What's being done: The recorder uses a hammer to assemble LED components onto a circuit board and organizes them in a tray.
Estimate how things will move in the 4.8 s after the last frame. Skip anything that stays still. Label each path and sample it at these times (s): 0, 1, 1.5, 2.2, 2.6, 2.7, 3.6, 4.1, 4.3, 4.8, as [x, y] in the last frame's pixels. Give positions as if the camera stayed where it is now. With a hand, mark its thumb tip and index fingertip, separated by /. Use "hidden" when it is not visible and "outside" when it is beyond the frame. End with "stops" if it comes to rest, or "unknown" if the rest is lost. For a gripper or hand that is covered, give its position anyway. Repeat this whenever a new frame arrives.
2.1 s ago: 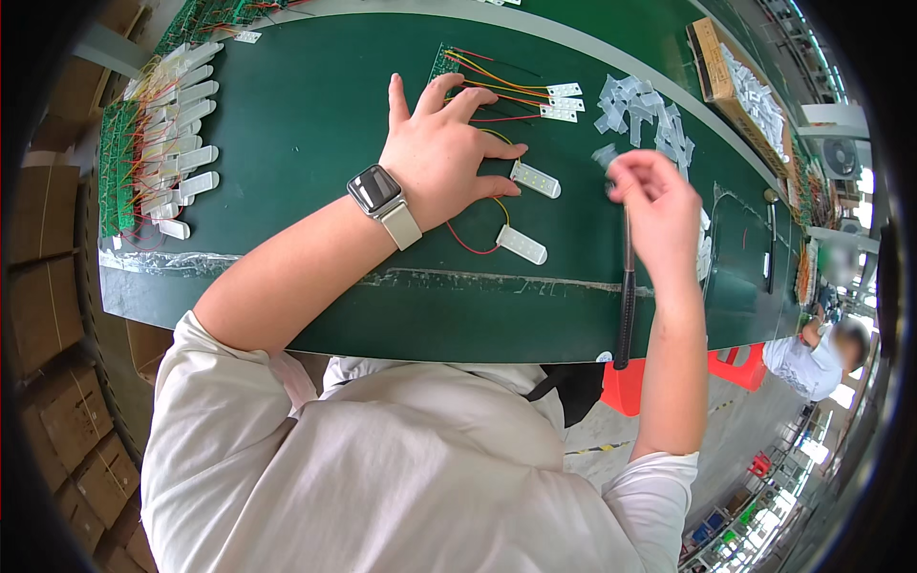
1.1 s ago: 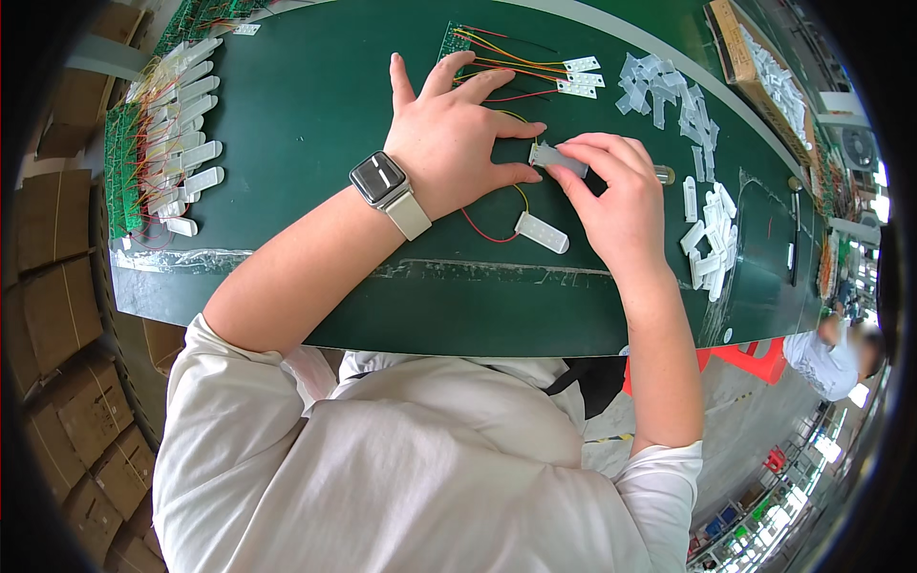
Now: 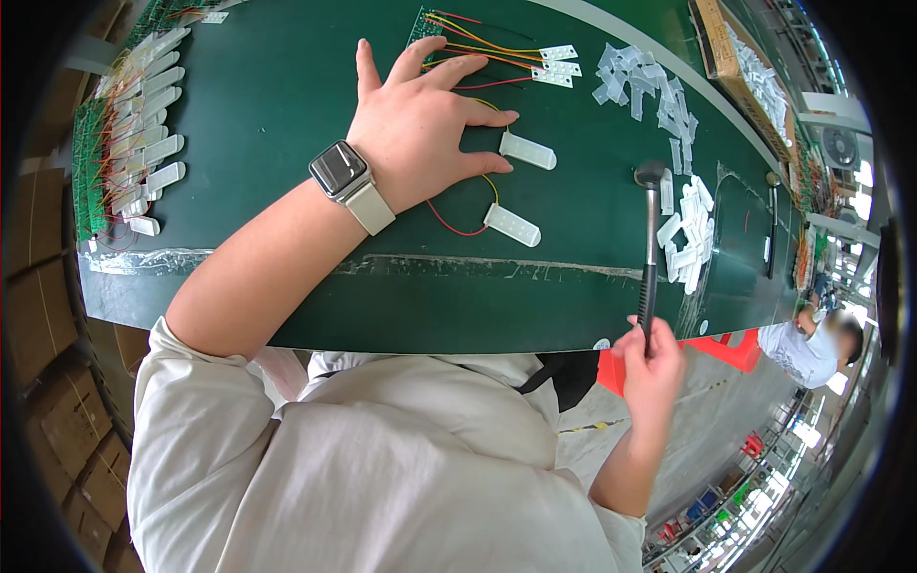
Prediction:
black-handled mallet: [651, 255] [632, 218] [622, 132] [622, 132] [622, 132] [622, 132] [631, 223] [598, 238] [584, 226] [587, 246]
right hand: [624, 325]/[630, 324] [624, 282]/[638, 270] [530, 168]/[533, 137] [531, 159]/[538, 142] [525, 160]/[530, 140] [525, 161]/[530, 141] [619, 260]/[638, 260] [602, 293]/[582, 277] [580, 282]/[582, 259] [592, 300]/[596, 278]

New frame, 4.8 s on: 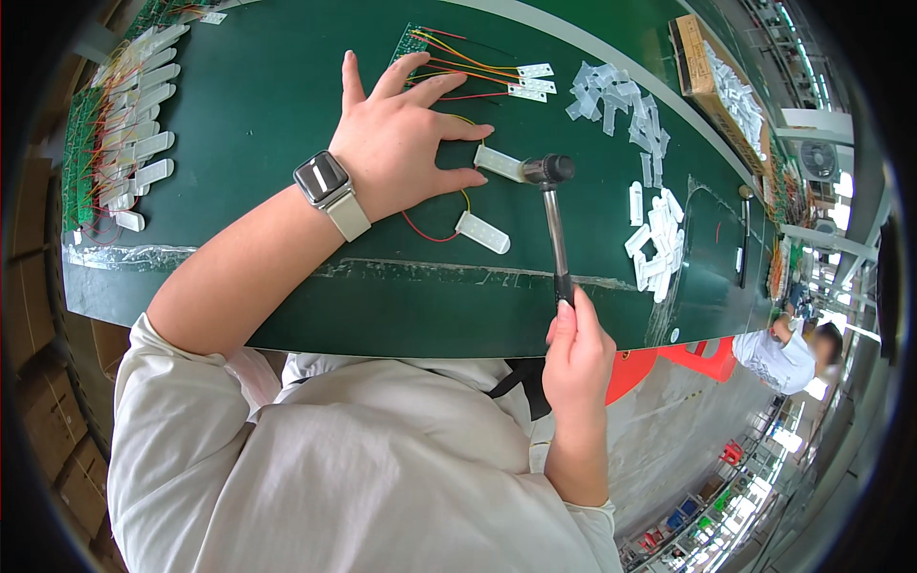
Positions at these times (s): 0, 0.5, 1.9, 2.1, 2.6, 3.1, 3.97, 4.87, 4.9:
black-handled mallet: [559, 255] [591, 266] [575, 266] [575, 266] [582, 257] [600, 215] stops
green circuit board with wired LEDs: [410, 44] [410, 44] [410, 44] [310, 204] [294, 200] [293, 206] [301, 207] [306, 241] [300, 242]
white plastic LED housing: [636, 203] [636, 203] [636, 203] [636, 203] [636, 203] [636, 203] [636, 203] [655, 195] [656, 195]
left hand: [466, 177]/[477, 130] [461, 170]/[476, 127] [306, 266]/[301, 236] [344, 227]/[348, 197] [357, 186]/[374, 151] [373, 181]/[374, 171] [363, 183]/[361, 175] [340, 127]/[359, 138] [335, 122]/[360, 138]
right hand: [563, 308]/[567, 286] [584, 307]/[621, 280] [604, 293]/[616, 273] [614, 309]/[627, 291] [561, 304]/[588, 263] [624, 259]/[638, 235] [652, 260]/[669, 237] [642, 198]/[643, 168] [645, 196]/[646, 168]

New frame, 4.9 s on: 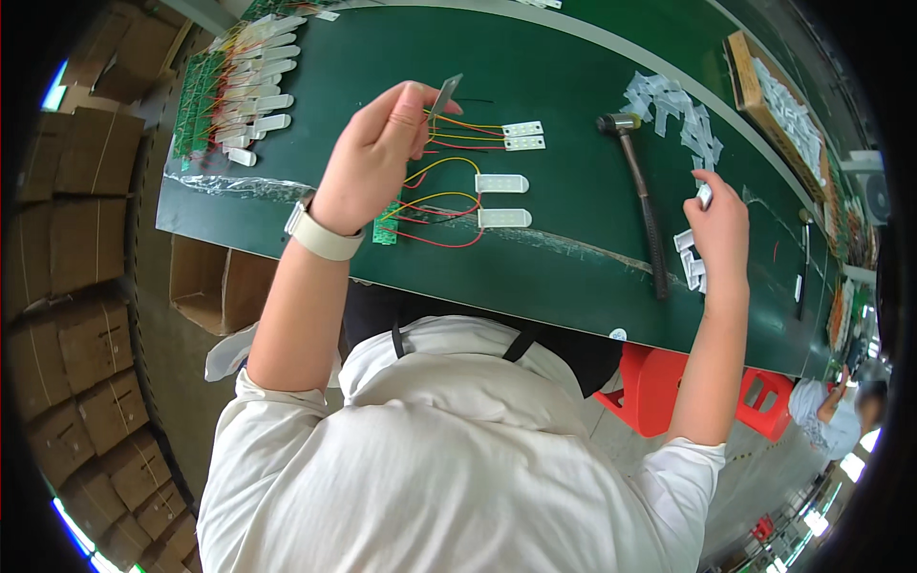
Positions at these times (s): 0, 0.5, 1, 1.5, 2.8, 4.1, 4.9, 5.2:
green circuit board with wired LEDs: [387, 201] [392, 203] [400, 147] [399, 149] [397, 148] [406, 142] [424, 126] [422, 122]
white plastic LED housing: [704, 193] [527, 158] [515, 164] [514, 162] [504, 165] [508, 159] [506, 144] [503, 144]
left hand: [426, 91]/[445, 111] [467, 123]/[481, 115] [482, 159]/[483, 144] [468, 184]/[466, 172] [451, 179]/[453, 174] [475, 163]/[479, 138] [479, 158]/[487, 125] [479, 162]/[487, 127]
right hand: [697, 198]/[697, 173] [527, 155]/[531, 148] [538, 167]/[526, 153] [542, 176]/[517, 144] [523, 181]/[509, 171] [524, 174]/[504, 161] [527, 156]/[505, 144] [521, 153]/[504, 143]

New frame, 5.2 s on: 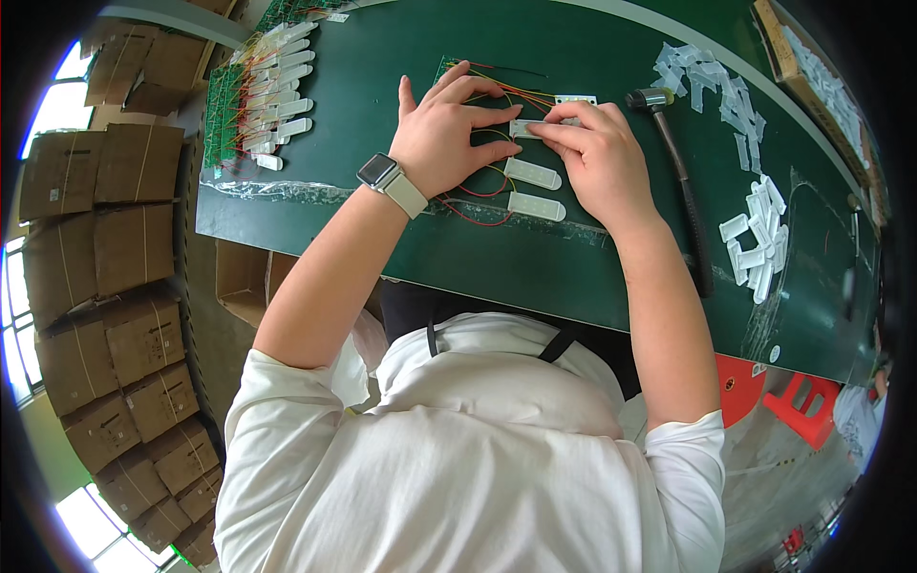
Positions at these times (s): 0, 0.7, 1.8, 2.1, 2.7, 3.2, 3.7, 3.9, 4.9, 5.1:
black-handled mallet: [683, 179] [683, 179] [683, 179] [683, 179] [683, 179] [683, 179] [683, 179] [683, 179] [702, 182] [706, 176]
translucent plastic cover: hidden hidden [684, 76] [685, 83] [599, 101] [609, 126] [539, 126] stops
right hand: [551, 138]/[533, 129] [551, 143]/[540, 129] [685, 79]/[698, 79] [690, 88]/[699, 79] [622, 110]/[605, 91] [601, 135]/[604, 116] [539, 140]/[537, 114] [538, 141]/[537, 115] [703, 267]/[726, 263] [711, 251]/[713, 249]

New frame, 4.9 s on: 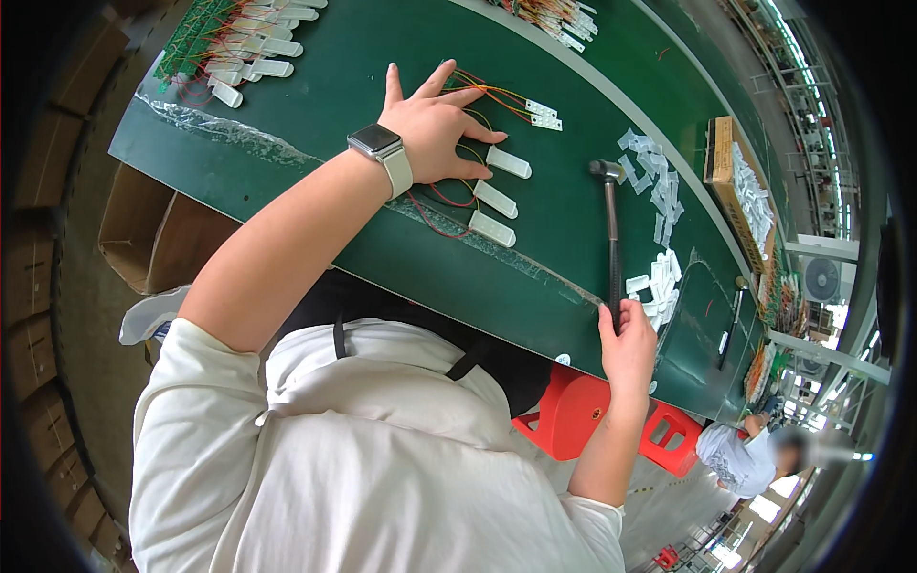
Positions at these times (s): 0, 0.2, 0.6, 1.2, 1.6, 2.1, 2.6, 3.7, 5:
black-handled mallet: [613, 241] [620, 237] [557, 237] [562, 230] [599, 246] [603, 272] stops
green circuit board with wired LEDs: [437, 115] [437, 115] [437, 115] [437, 115] [437, 115] [437, 115] [401, 144] [397, 164] [389, 167]
white plastic LED housing: hidden hidden hidden hidden hidden hidden hidden [649, 291] [541, 271]
left hand: [477, 174]/[495, 138] [474, 176]/[490, 136] [476, 173]/[493, 128] [477, 174]/[491, 128] [470, 171]/[485, 124] [405, 129]/[416, 72] [368, 162]/[383, 121] [416, 106]/[431, 89] [461, 118]/[457, 114]
right hand: [598, 308]/[617, 307] [609, 296]/[609, 295] [559, 306]/[541, 311] [550, 304]/[544, 301] [582, 317]/[565, 316] [600, 328]/[612, 325] [641, 293]/[654, 284] [652, 302]/[655, 286] [542, 279]/[554, 271]

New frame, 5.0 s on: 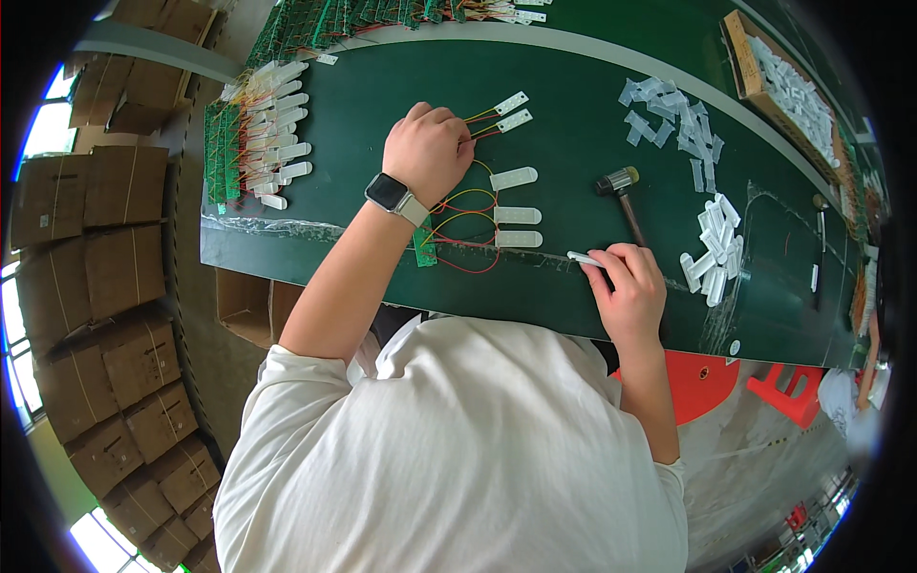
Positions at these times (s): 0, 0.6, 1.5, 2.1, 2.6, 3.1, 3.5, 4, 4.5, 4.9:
green circuit board with wired LEDs: [424, 208] [418, 202] [417, 225] [408, 213] stops
white plastic LED housing: [586, 259] [483, 272] [507, 243] [508, 154] [506, 155] [507, 159] [507, 160] [501, 157] stops
left hand: [467, 141]/[462, 139] [421, 125]/[413, 125] [452, 167]/[447, 160] [444, 165]/[441, 162] [448, 156]/[443, 153] [467, 158]/[465, 155] [471, 171]/[470, 163] [473, 158]/[476, 144] [476, 164]/[483, 142] [475, 164]/[485, 143]
right hand: [589, 266]/[598, 256] [491, 271]/[505, 263] [514, 238]/[531, 234] [524, 164]/[517, 140] [523, 168]/[507, 154] [524, 171]/[503, 162] [526, 171]/[507, 165] [524, 163]/[505, 155] stops

